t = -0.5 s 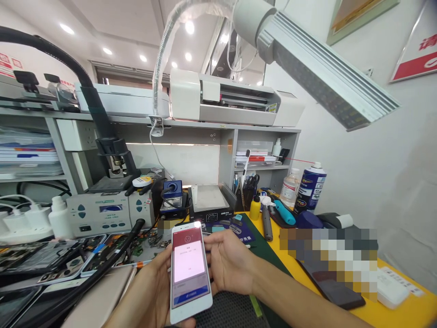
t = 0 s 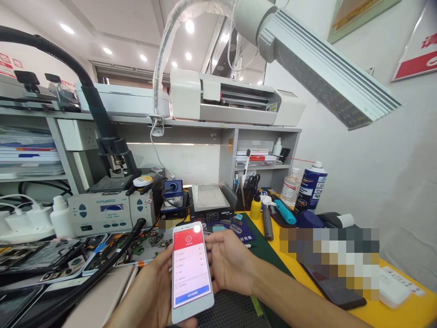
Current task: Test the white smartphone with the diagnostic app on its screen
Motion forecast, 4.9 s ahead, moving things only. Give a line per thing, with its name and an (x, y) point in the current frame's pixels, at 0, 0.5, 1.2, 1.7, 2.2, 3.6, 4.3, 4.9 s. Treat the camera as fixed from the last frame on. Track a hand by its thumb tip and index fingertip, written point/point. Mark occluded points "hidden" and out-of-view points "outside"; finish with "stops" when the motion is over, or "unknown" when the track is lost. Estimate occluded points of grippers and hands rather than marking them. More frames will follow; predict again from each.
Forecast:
left hand: (192, 244)/(203, 249) (193, 245)/(202, 248) (194, 245)/(202, 249) (193, 246)/(201, 250) (193, 246)/(204, 249) (188, 254)/(200, 252) (188, 248)/(202, 250) (192, 248)/(205, 255)
right hand: (206, 239)/(193, 255) (204, 245)/(191, 257) (203, 242)/(191, 255) (202, 237)/(194, 254) (201, 238)/(193, 255) (201, 261)/(188, 262) (201, 247)/(192, 260) (191, 293)/(186, 260)

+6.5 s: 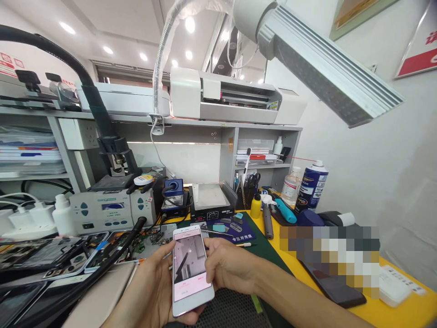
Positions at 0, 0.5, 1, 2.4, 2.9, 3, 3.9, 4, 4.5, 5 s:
right hand: (206, 283)/(185, 253) (191, 298)/(182, 254) (189, 301)/(186, 251) (199, 266)/(184, 250) (200, 259)/(182, 250) (200, 265)/(182, 249) (201, 264)/(187, 251) (201, 263)/(187, 252) (200, 263)/(185, 252) (201, 257)/(193, 253)

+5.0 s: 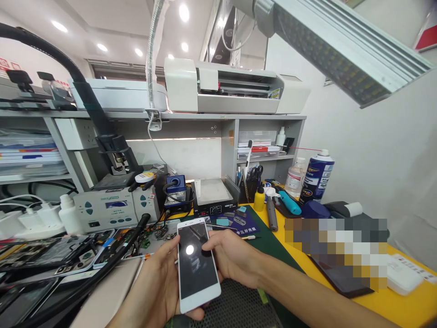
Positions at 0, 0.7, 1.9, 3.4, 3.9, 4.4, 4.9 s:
left hand: (194, 240)/(205, 239) (195, 239)/(205, 237) (185, 235)/(200, 228) (187, 235)/(203, 232) stops
right hand: (204, 251)/(197, 248) (201, 247)/(191, 247) (201, 289)/(189, 239) (200, 290)/(190, 238) (206, 286)/(186, 240) (203, 289)/(186, 240) (205, 287)/(187, 241)

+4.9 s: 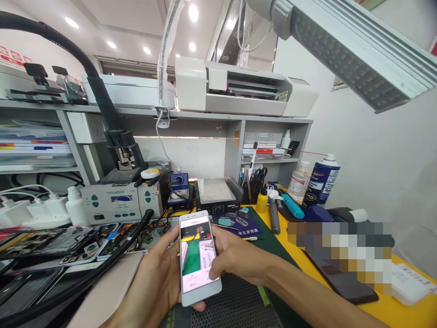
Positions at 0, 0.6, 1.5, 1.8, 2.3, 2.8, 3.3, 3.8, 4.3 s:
right hand: (209, 284)/(191, 238) (207, 265)/(192, 240) (211, 291)/(191, 240) (211, 292)/(191, 241) (211, 291)/(191, 242) (202, 248)/(190, 237) (203, 252)/(190, 239) (204, 246)/(191, 239) (205, 253)/(189, 238)

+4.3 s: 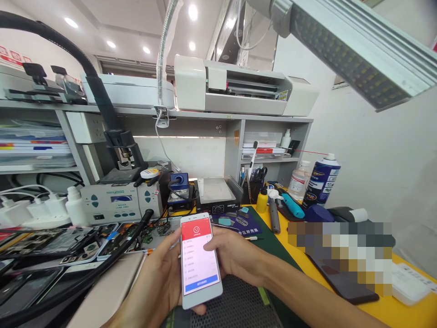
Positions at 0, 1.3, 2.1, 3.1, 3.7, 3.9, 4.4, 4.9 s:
right hand: (204, 253)/(188, 238) (204, 242)/(190, 239) (204, 244)/(192, 238) (202, 239)/(195, 241) (200, 240)/(191, 241) (206, 239)/(193, 237) (206, 235)/(194, 238) (200, 240)/(191, 239)

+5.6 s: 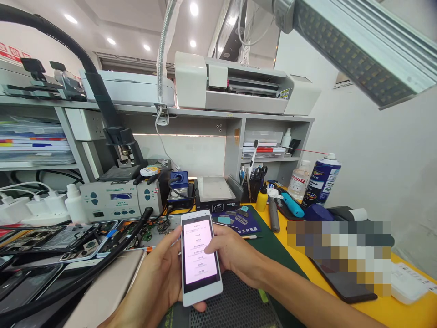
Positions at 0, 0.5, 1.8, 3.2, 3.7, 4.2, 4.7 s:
right hand: (206, 253)/(193, 239) (203, 258)/(191, 241) (207, 262)/(191, 243) (209, 243)/(192, 239) (206, 263)/(189, 240) (210, 257)/(191, 240) (212, 260)/(191, 241)

